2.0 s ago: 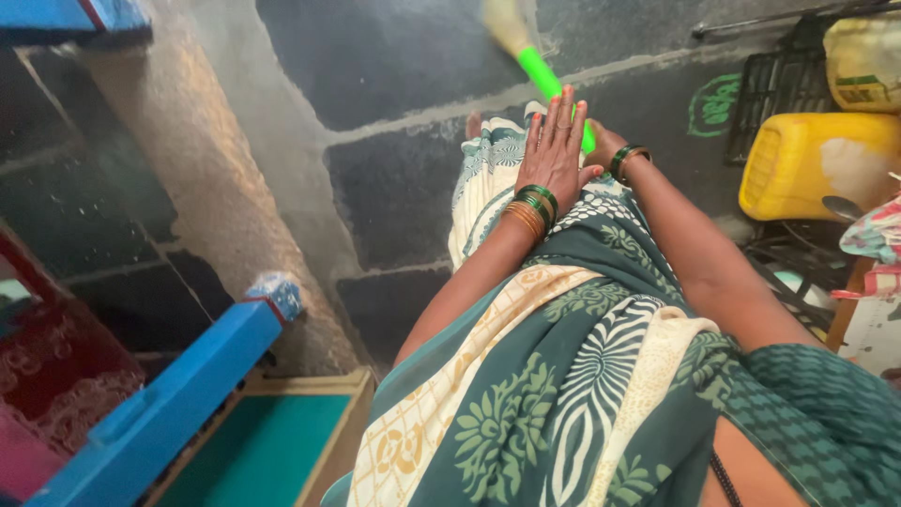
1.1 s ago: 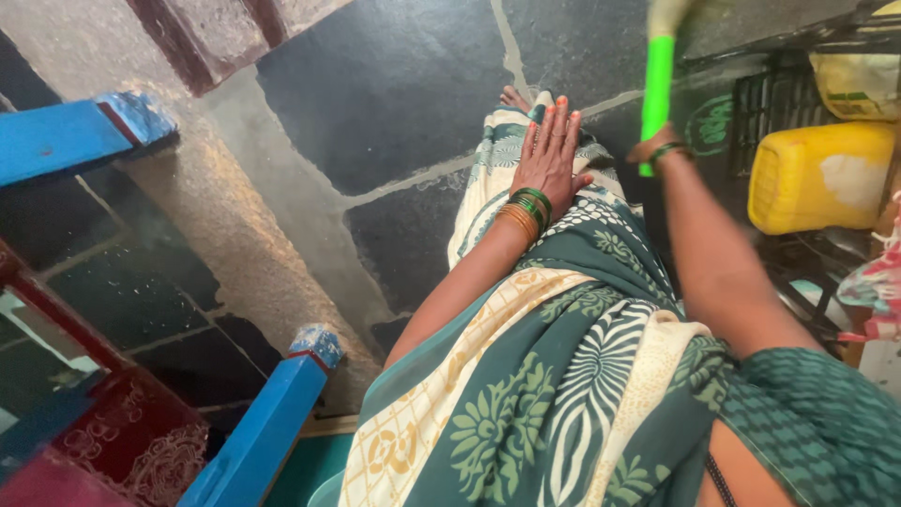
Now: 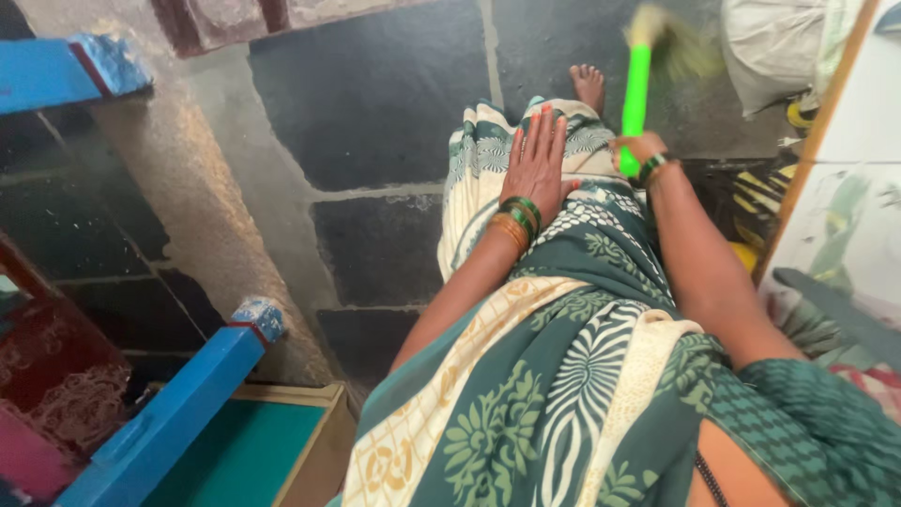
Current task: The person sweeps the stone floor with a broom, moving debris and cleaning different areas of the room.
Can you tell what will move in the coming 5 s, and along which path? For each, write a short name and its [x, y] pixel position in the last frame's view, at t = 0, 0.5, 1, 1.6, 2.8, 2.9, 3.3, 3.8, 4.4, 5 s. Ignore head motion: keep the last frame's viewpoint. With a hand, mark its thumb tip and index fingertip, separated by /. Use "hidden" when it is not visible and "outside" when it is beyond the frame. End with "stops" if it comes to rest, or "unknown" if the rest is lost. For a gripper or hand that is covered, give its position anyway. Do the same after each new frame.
grass broom with green handle: [639, 68] outside [454, 118] [481, 221] [493, 254] [532, 280] [540, 224] [408, 163] [591, 285] [449, 243]
left hand: [579, 180]/[559, 113] [630, 154]/[586, 98] [608, 178]/[541, 150] [580, 233]/[517, 226] [559, 252]/[501, 255] [556, 251]/[501, 258] [551, 252]/[505, 267] [551, 238]/[505, 256] [545, 252]/[505, 275] [544, 296]/[506, 312]
right hand: [612, 141]/[613, 145] [682, 130]/[689, 119] [541, 146]/[544, 139] [589, 184]/[582, 169] [576, 196]/[558, 180] [577, 217]/[562, 207] [574, 168]/[574, 151] [494, 160]/[501, 143] [576, 225]/[559, 216] [506, 231]/[517, 218]

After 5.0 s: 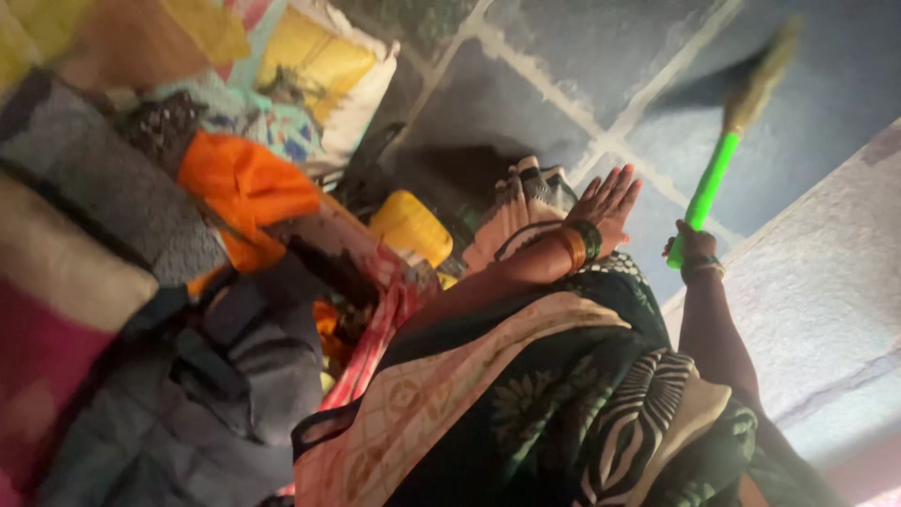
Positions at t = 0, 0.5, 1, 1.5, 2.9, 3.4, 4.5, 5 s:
grass broom with green handle: [725, 149] [566, 78] [636, 153] [748, 130] [784, 12] [620, 26] outside outside
left hand: [627, 236]/[638, 178] [619, 222]/[638, 163] [590, 207]/[609, 147] [604, 214]/[629, 153] [686, 160]/[726, 89] [686, 124]/[735, 53] [703, 7]/outside outside
right hand: [677, 215]/[673, 230] [584, 216]/[601, 199] [597, 219]/[602, 223] [633, 197]/[654, 197] [657, 168]/[722, 137] [617, 122]/[646, 98] [611, 29]/[649, 9] [672, 31]/[687, 48]

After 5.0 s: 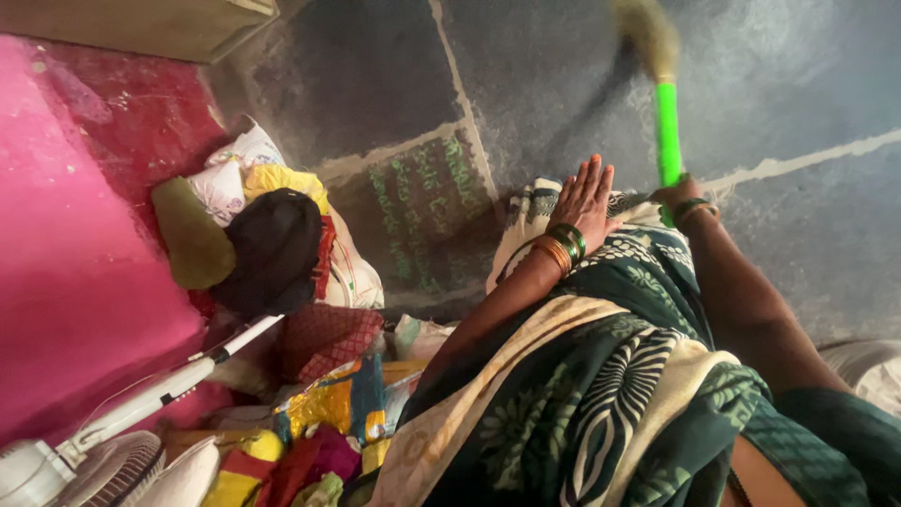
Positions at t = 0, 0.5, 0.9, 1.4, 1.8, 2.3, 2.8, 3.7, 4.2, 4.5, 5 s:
grass broom with green handle: [666, 99] [598, 17] [536, 64] outside outside outside outside outside outside outside outside
left hand: [621, 219]/[608, 162] [622, 181]/[608, 121] [621, 133]/[605, 67] [637, 83]/[628, 11] [649, 48]/outside outside outside outside outside outside outside
right hand: [644, 194]/[666, 181] [620, 176]/[636, 146] [574, 139]/[577, 105] [689, 65]/[718, 55] [620, 87]/[639, 39] [604, 27]/[639, 4] [600, 18]/outside outside outside outside outside

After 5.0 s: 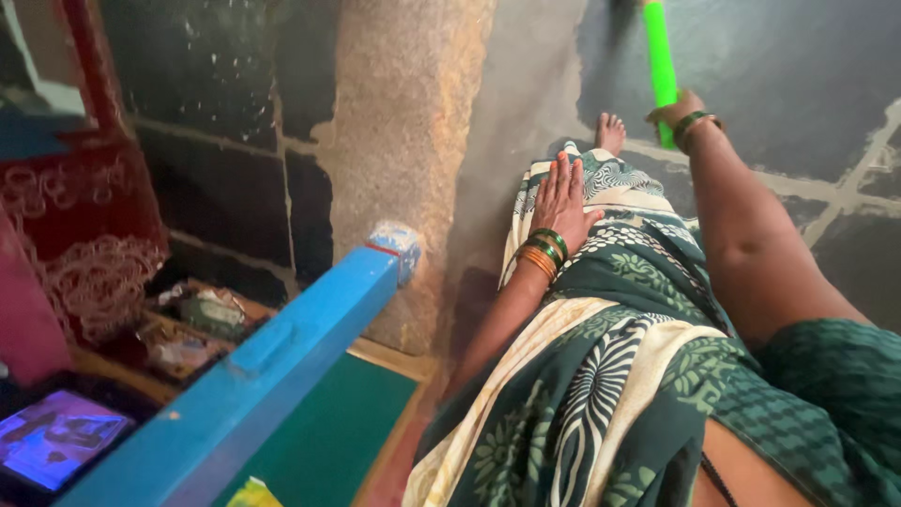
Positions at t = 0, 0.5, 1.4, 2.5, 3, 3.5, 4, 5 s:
grass broom with green handle: [656, 25] outside outside [653, 242] [653, 19] [671, 61] [576, 53] [567, 284]
left hand: [601, 212]/[574, 157] [620, 163]/[612, 93] [535, 81]/[551, 1] [549, 82]/[591, 14] [537, 82]/[588, 16] [528, 83]/[576, 21] [526, 116]/[576, 72] [494, 211]/[548, 196]
right hand: [643, 118]/[656, 115] [642, 151]/[673, 107] [532, 22]/outside [593, 197]/[597, 204] [572, 48]/[576, 54] [563, 74]/[611, 77] [530, 76]/[529, 69] [519, 227]/[518, 235]

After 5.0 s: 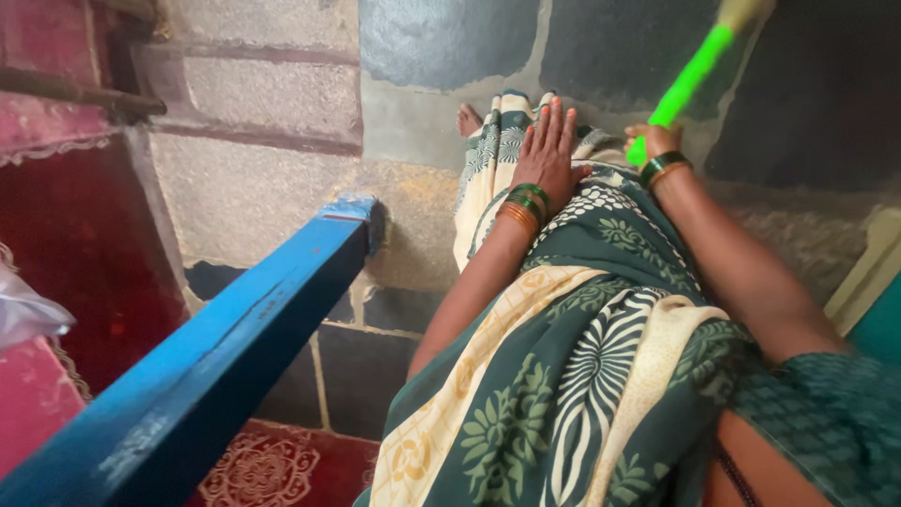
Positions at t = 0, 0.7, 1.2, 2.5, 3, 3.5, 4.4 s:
grass broom with green handle: [714, 45] [454, 20] outside outside outside outside outside
left hand: [588, 167]/[568, 107] [501, 145]/[486, 83] [499, 118]/[491, 49] outside outside outside outside
right hand: [627, 126]/[637, 126] [461, 118]/[462, 97] [508, 105]/[532, 68] outside outside outside outside

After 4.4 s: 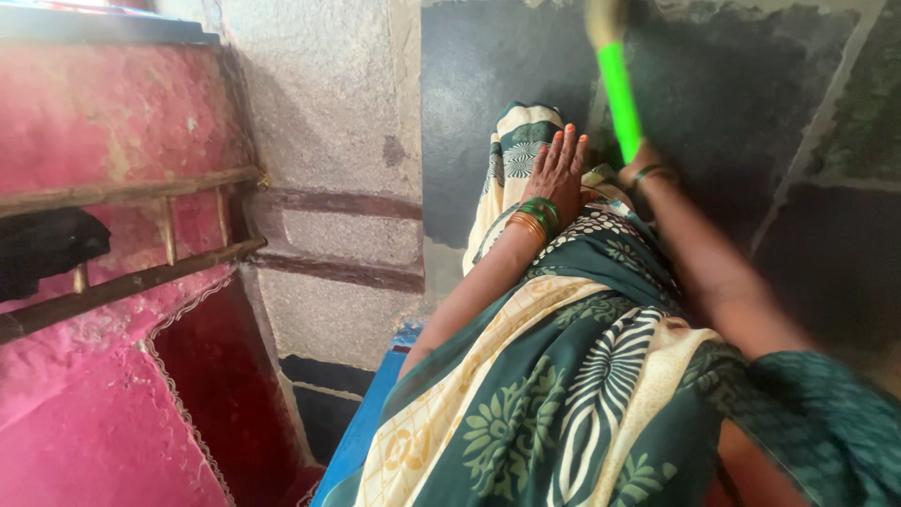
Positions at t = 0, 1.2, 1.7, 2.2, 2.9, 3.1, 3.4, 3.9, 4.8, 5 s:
grass broom with green handle: [612, 65] outside outside outside outside outside outside outside [507, 98] [449, 142]
left hand: [594, 196]/[579, 135] [563, 33]/outside outside outside outside outside outside outside [515, 56]/[457, 71] [498, 54]/[446, 81]
right hand: [618, 166]/[628, 131] [648, 4]/outside outside outside outside outside outside outside [567, 35]/[564, 19] [516, 74]/[486, 78]

